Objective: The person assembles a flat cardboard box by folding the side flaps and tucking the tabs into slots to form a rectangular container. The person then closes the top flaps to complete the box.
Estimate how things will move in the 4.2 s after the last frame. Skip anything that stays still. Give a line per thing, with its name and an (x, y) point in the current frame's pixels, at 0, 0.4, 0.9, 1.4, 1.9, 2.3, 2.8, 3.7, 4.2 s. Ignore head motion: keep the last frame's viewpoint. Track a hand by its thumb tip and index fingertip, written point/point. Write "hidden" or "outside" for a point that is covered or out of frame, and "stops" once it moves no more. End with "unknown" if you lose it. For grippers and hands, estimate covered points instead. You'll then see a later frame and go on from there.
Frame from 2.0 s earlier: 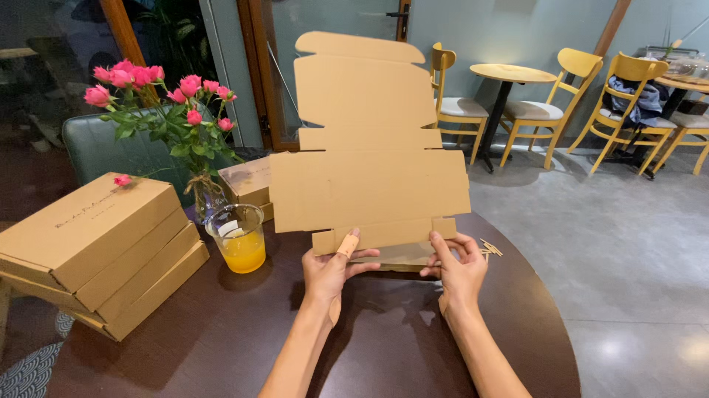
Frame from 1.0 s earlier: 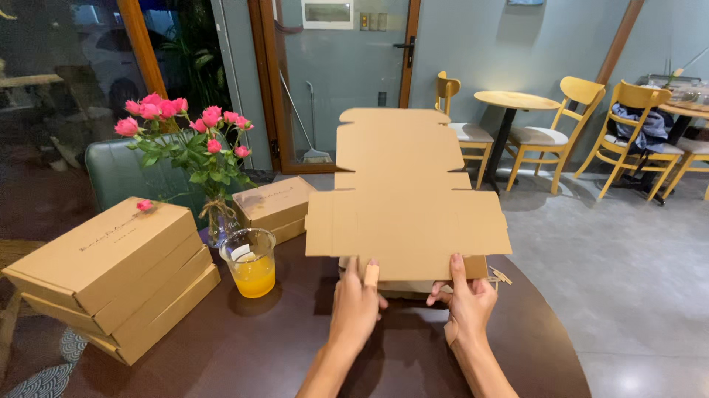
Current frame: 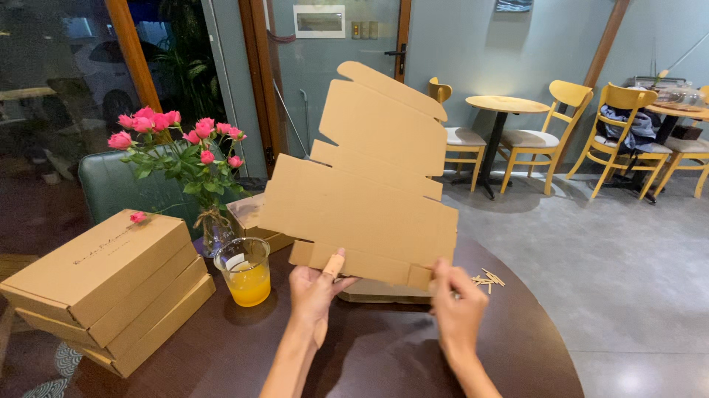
flat die-cut cardboard box blank: (370, 182) (376, 193) (389, 187) (396, 175) (410, 192) (441, 187) (393, 188) (339, 156) (349, 156)
left hand: (343, 254)/(342, 249) (330, 251)/(329, 245) (372, 260)/(364, 254) (380, 261)/(372, 254) (393, 264)/(388, 256) (408, 270)/(416, 270) (377, 263)/(365, 250) (336, 239)/(326, 228) (346, 239)/(337, 230)
right hand: (441, 264)/(430, 286) (446, 265)/(450, 254) (448, 265)/(457, 267) (451, 259)/(458, 245) (440, 266)/(454, 254) (458, 252)/(461, 245) (457, 267)/(462, 263) (399, 329)/(404, 322) (483, 316)/(486, 317)

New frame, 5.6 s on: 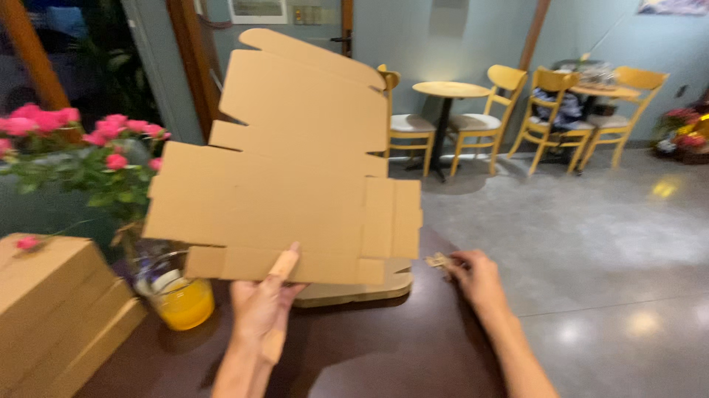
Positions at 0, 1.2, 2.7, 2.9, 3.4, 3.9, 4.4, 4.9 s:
flat die-cut cardboard box blank: (299, 168) (326, 196) (348, 190) (357, 181) (352, 183) (346, 187) (339, 189) (329, 183)
left hand: (296, 258)/(279, 239) (311, 256)/(290, 242) (302, 237)/(295, 221) (269, 222)/(285, 210) (273, 237)/(281, 220) (273, 242)/(276, 227) (286, 247)/(291, 236) (261, 248)/(272, 233)
right hand: (447, 266)/(449, 256) (383, 195)/(373, 210) (385, 196)/(384, 200) (407, 184)/(399, 192) (400, 189)/(394, 193) (394, 193)/(389, 200) (391, 195)/(384, 205) (427, 169)/(399, 193)

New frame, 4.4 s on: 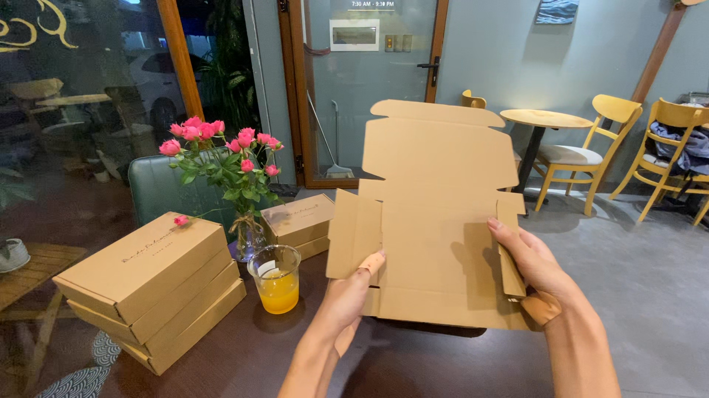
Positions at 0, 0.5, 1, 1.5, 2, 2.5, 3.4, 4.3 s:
flat die-cut cardboard box blank: (435, 210) (426, 203) (452, 200) (464, 218) (468, 224) (432, 203) (418, 209) (415, 202)
left hand: (381, 257)/(383, 248) (359, 255)/(367, 243) (383, 248)/(370, 230) (391, 252)/(386, 239) (396, 252)/(397, 242) (362, 239)/(346, 221) (352, 242)/(346, 227) (392, 275)/(379, 205)
right hand: (489, 222)/(479, 231) (532, 201)/(494, 221) (505, 240)/(511, 236) (479, 279)/(480, 278) (487, 249)/(486, 252) (511, 264)/(509, 270) (551, 209)/(517, 213) (380, 242)/(378, 224)

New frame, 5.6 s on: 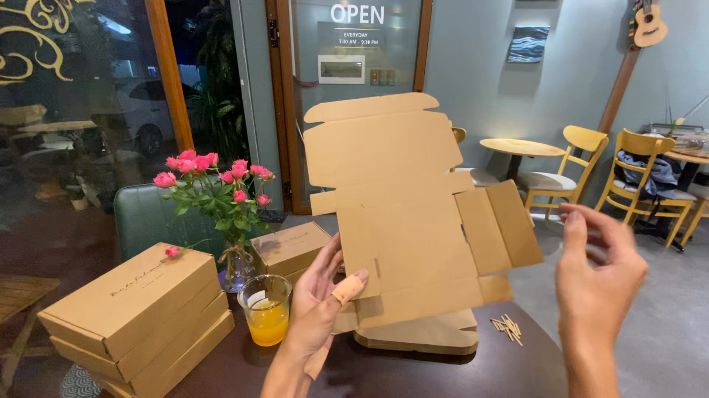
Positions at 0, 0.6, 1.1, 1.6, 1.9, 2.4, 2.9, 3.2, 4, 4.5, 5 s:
flat die-cut cardboard box blank: (397, 208) (399, 208) (409, 213) (404, 222) (402, 233) (398, 243) (401, 244) (406, 259) (406, 269) (404, 278) (408, 277)
left hand: (364, 277)/(343, 231) (357, 282)/(337, 234) (369, 291)/(353, 237) (368, 289)/(352, 241) (359, 276)/(341, 239) (345, 284)/(325, 237) (351, 291)/(326, 236) (338, 303)/(334, 252) (321, 290)/(333, 261) (347, 300)/(335, 263) (355, 295)/(353, 262)
right hand: (578, 218)/(562, 210) (520, 246)/(489, 238) (462, 271)/(462, 244) (461, 278)/(457, 252) (464, 288)/(455, 262) (483, 256)/(471, 241) (477, 260)/(477, 244) (484, 262)/(486, 260) (469, 279)/(476, 279) (459, 285)/(474, 275) (465, 278)/(477, 279)

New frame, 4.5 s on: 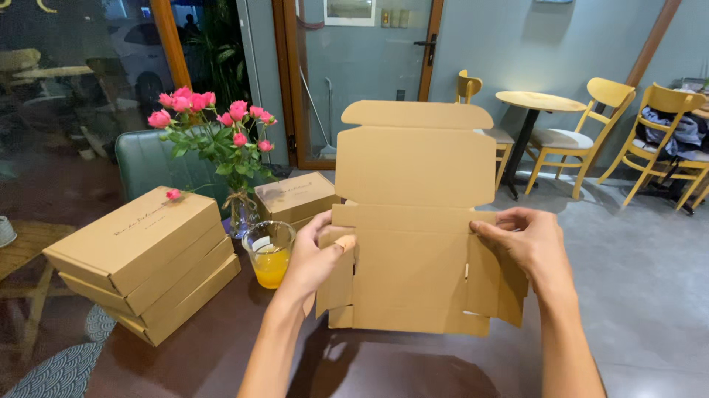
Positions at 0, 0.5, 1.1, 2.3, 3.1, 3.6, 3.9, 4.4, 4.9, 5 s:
flat die-cut cardboard box blank: (413, 224) (418, 223) (407, 226) (422, 229) (425, 229) (419, 229) (413, 234) (411, 240) stops
left hand: (354, 244)/(343, 208) (362, 239)/(362, 206) (347, 231)/(346, 211) (271, 191)/(303, 184) (200, 187)/(275, 132) (321, 231)/(314, 211) (341, 237)/(330, 232) (344, 243)/(332, 243) (370, 236)/(360, 244) (373, 233)/(366, 242)
right hand: (470, 232)/(486, 224) (477, 226)/(489, 227) (469, 218)/(472, 222) (495, 215)/(497, 219) (494, 214)/(497, 221) (491, 215)/(493, 221) (484, 219)/(493, 228) (475, 226)/(485, 230) (476, 218)/(477, 218) (471, 217)/(472, 217)

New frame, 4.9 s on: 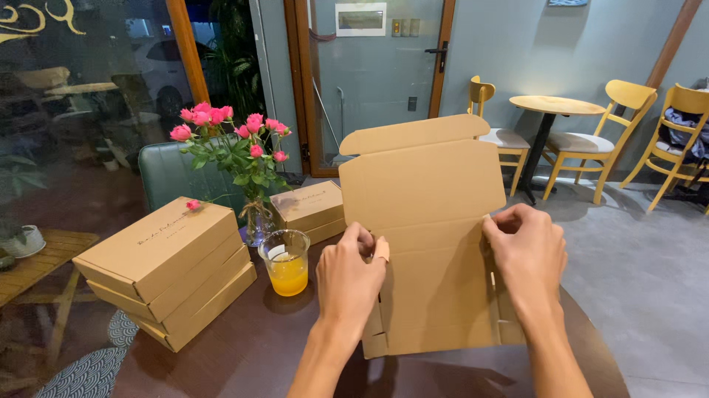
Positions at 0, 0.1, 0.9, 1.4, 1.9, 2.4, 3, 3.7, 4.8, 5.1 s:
flat die-cut cardboard box blank: (430, 245) (428, 247) (422, 254) (424, 282) (427, 299) (437, 301) (429, 302) (422, 312) (457, 317) (471, 321)
left hand: (381, 243)/(371, 252) (384, 241)/(377, 249) (367, 244)/(337, 222) (362, 238)/(349, 238) (367, 248)/(338, 262) (375, 258)/(360, 262) (374, 240)/(364, 258) (351, 235)/(353, 212) (379, 242)/(391, 200) (399, 272)/(409, 236)
right hand: (489, 225)/(489, 225) (483, 224)/(484, 223) (480, 227)/(500, 216) (491, 225)/(500, 230) (491, 234)/(504, 226) (500, 240)/(509, 231) (486, 231)/(497, 230) (490, 220)/(486, 209) (514, 218)/(522, 211) (536, 244)/(519, 229)

